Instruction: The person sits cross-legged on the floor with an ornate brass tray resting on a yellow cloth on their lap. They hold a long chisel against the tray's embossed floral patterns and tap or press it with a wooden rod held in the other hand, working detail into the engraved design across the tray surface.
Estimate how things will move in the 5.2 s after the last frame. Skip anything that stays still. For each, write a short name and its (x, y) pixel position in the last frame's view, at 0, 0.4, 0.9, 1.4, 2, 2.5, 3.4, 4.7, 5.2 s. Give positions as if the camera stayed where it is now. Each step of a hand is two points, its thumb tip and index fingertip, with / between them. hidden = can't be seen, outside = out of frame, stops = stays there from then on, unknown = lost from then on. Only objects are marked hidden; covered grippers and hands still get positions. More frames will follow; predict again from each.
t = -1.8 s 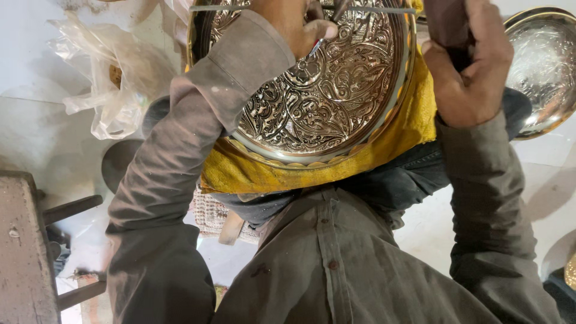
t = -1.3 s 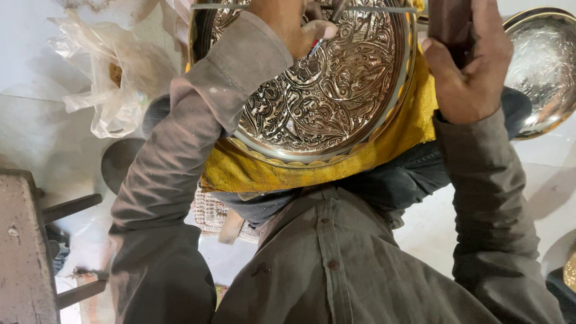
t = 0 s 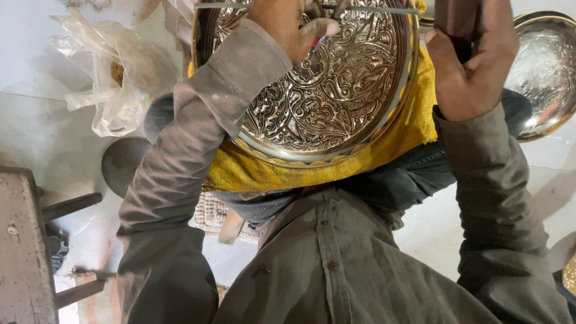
metal chisel: (340, 9) (338, 10) (336, 10) (332, 11) (332, 8) (330, 8) (324, 10) (322, 12) (320, 7)
dark wooden rod: (456, 22) (436, 18) (438, 18) (441, 17) (463, 17) (449, 11) (470, 14) (439, 15) (460, 10)
left hand: (336, 27)/(319, 24) (339, 25)/(321, 22) (335, 25)/(316, 22) (332, 28)/(312, 25) (331, 25)/(315, 26) (332, 21)/(314, 23) (326, 24)/(307, 22) (323, 25)/(305, 26) (322, 19)/(305, 20)
right hand: (438, 42)/(451, 21) (443, 46)/(441, 6) (441, 38)/outside (434, 40)/outside (452, 40)/(458, 14) (431, 32)/(440, 30) (440, 20)/(459, 27) (430, 38)/(439, 35) (434, 18)/(455, 28)

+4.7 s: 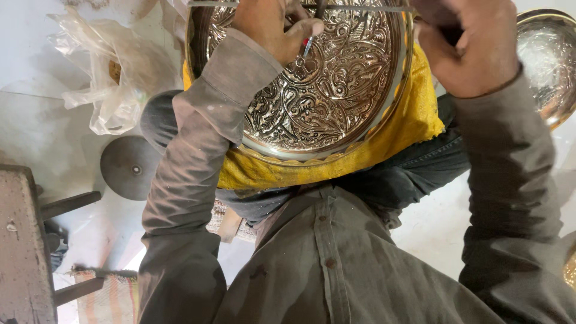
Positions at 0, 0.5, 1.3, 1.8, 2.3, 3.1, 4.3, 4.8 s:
metal chisel: (320, 10) (318, 5) (317, 7) (315, 8) (321, 7) (347, 13) (354, 17) (355, 17)
dark wooden rod: (437, 13) (458, 8) (450, 9) (440, 9) (468, 17) (437, 44) (433, 49) (438, 50)
left hand: (321, 24)/(304, 24) (320, 17)/(303, 18) (319, 14)/(303, 15) (316, 20)/(301, 20) (325, 21)/(316, 16) (330, 37)/(330, 7) (334, 40)/(327, 14) (336, 39)/(331, 14)
right hand: (428, 36)/(438, 33) (432, 16)/(453, 26) (430, 21)/(437, 16) (429, 24)/(442, 24) (445, 37)/(463, 40) (426, 77)/(451, 24) (428, 94)/(451, 33) (423, 87)/(449, 35)

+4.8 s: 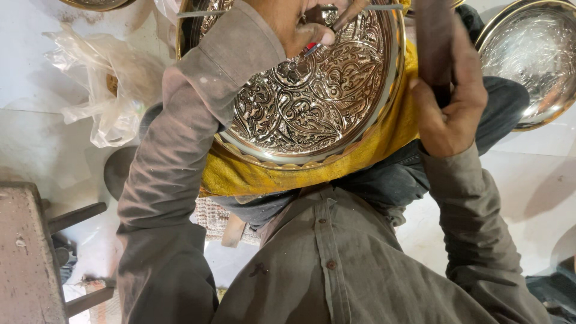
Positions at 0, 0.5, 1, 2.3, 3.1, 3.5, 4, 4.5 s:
dark wooden rod: (434, 43) (415, 38) (446, 41) (449, 38) (422, 37) (438, 37) (449, 37) (442, 35)
left hand: (331, 38)/(324, 14) (332, 39)/(321, 16) (331, 37)/(326, 10) (329, 35)/(323, 8) (331, 33)/(318, 1) (327, 34)/(313, 2) (329, 29)/(318, 2) (330, 29)/(311, 5)
right hand: (421, 82)/(444, 28) (428, 85)/(447, 31) (427, 79)/(463, 22) (430, 77)/(469, 17) (431, 79)/(449, 28) (427, 78)/(450, 26) (430, 69)/(465, 18) (432, 71)/(457, 12)

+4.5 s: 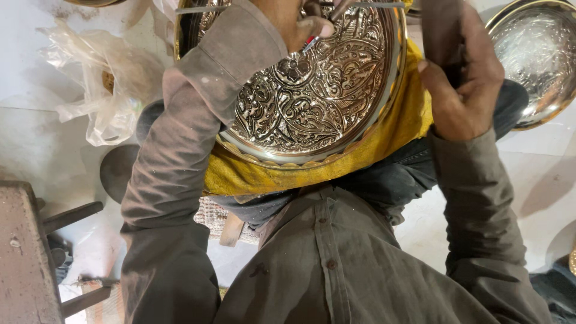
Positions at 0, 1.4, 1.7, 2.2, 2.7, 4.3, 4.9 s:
dark wooden rod: (441, 34) (421, 28) (436, 29) (435, 30) (446, 31) (439, 26) (431, 21)
right hand: (431, 70)/(456, 10) (427, 62)/(451, 5) (428, 60)/(448, 6) (427, 63)/(447, 4) (432, 58)/(466, 8) (430, 55)/(444, 7) (432, 48)/(437, 14)

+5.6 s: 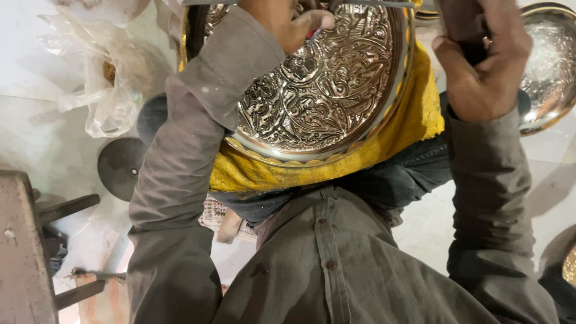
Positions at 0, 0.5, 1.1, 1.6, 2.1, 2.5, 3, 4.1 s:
metal chisel: (333, 5) (333, 7) (329, 5) (328, 5) (326, 6) (321, 4) (281, 5) (256, 29)
dark wooden rod: (462, 23) (454, 23) (444, 19) (439, 20) (440, 19) (447, 19) (481, 8) outside
left hand: (331, 17)/(310, 8) (333, 16)/(311, 8) (333, 14)/(313, 7) (330, 13)/(313, 8) (323, 9)/(316, 11) (323, 11)/(311, 9) outside (271, 42)/(259, 21)
right hand: (442, 47)/(457, 1) (437, 38)/(446, 28) (445, 42)/(446, 22) (444, 46)/(448, 7) (442, 41)/(444, 13) (439, 45)/(449, 7) (455, 33)/(473, 9) (460, 52)/(486, 10)

